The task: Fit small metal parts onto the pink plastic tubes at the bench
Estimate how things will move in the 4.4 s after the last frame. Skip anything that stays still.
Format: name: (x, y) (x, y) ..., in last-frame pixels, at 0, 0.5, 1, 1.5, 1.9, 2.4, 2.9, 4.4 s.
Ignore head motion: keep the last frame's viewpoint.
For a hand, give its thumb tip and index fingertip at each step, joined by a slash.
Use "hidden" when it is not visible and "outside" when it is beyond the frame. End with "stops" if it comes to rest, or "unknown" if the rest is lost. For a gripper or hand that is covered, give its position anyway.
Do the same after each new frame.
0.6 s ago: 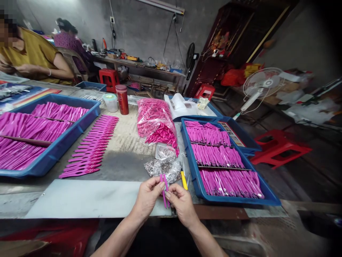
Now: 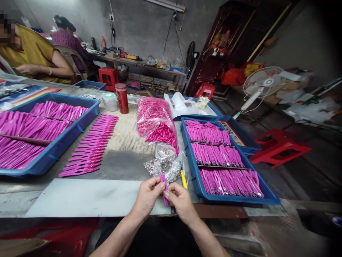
pink plastic tube: (164, 189) (162, 189) (161, 186) (158, 189) (157, 203) (164, 181) (154, 174) (160, 183)
left hand: (168, 183)/(167, 185) (167, 182)/(163, 190) (166, 179)/(163, 185) (163, 181)/(162, 189) (165, 196)/(160, 209) (164, 183)/(166, 183) (154, 175)/(154, 175) (158, 186)/(161, 181)
right hand: (164, 191)/(168, 196) (161, 189)/(166, 194) (160, 186)/(165, 190) (161, 188)/(164, 194) (164, 189)/(168, 197) (166, 175)/(168, 184) (165, 141)/(164, 142) (174, 165)/(173, 164)

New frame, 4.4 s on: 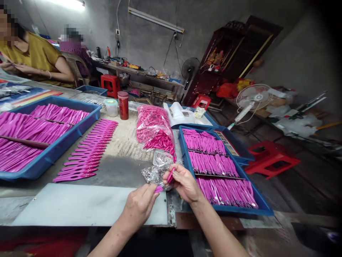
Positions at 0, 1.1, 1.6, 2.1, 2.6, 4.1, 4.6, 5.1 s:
pink plastic tube: (158, 190) (159, 200) (158, 200) (156, 200) (155, 201) (156, 201) (155, 201) (151, 195)
glossy dark pink plastic tip: (170, 176) (169, 192) (167, 193) (162, 197) (162, 199) (161, 199) (160, 200) (157, 193)
left hand: (156, 193)/(159, 188) (157, 205)/(160, 201) (156, 203)/(159, 200) (156, 203)/(157, 201) (154, 205)/(157, 200) (154, 204)/(156, 201) (155, 203)/(155, 202) (150, 197)/(151, 195)
right hand: (173, 172)/(172, 171) (174, 188)/(173, 185) (172, 189)/(170, 186) (168, 194)/(167, 190) (163, 201)/(160, 195) (160, 203)/(155, 199) (159, 202)/(154, 200) (167, 187)/(163, 183)

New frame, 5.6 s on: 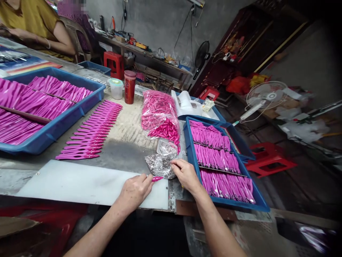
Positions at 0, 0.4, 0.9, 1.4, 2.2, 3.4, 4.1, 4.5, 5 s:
right hand: (173, 164)/(168, 165) (167, 164)/(166, 167) (166, 164)/(165, 166) (164, 169)/(162, 174) (159, 178)/(156, 183) (156, 178)/(154, 185) (167, 165)/(166, 168) stops

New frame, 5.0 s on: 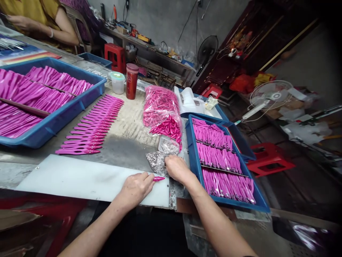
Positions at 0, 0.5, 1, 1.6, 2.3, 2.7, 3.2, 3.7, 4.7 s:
right hand: (169, 163)/(167, 164) (169, 163)/(166, 164) (168, 162)/(168, 164) (169, 182)/(168, 186) (168, 183)/(167, 188) (168, 182)/(167, 188) (161, 180)/(162, 186) (160, 179)/(161, 185) (160, 177)/(159, 184)

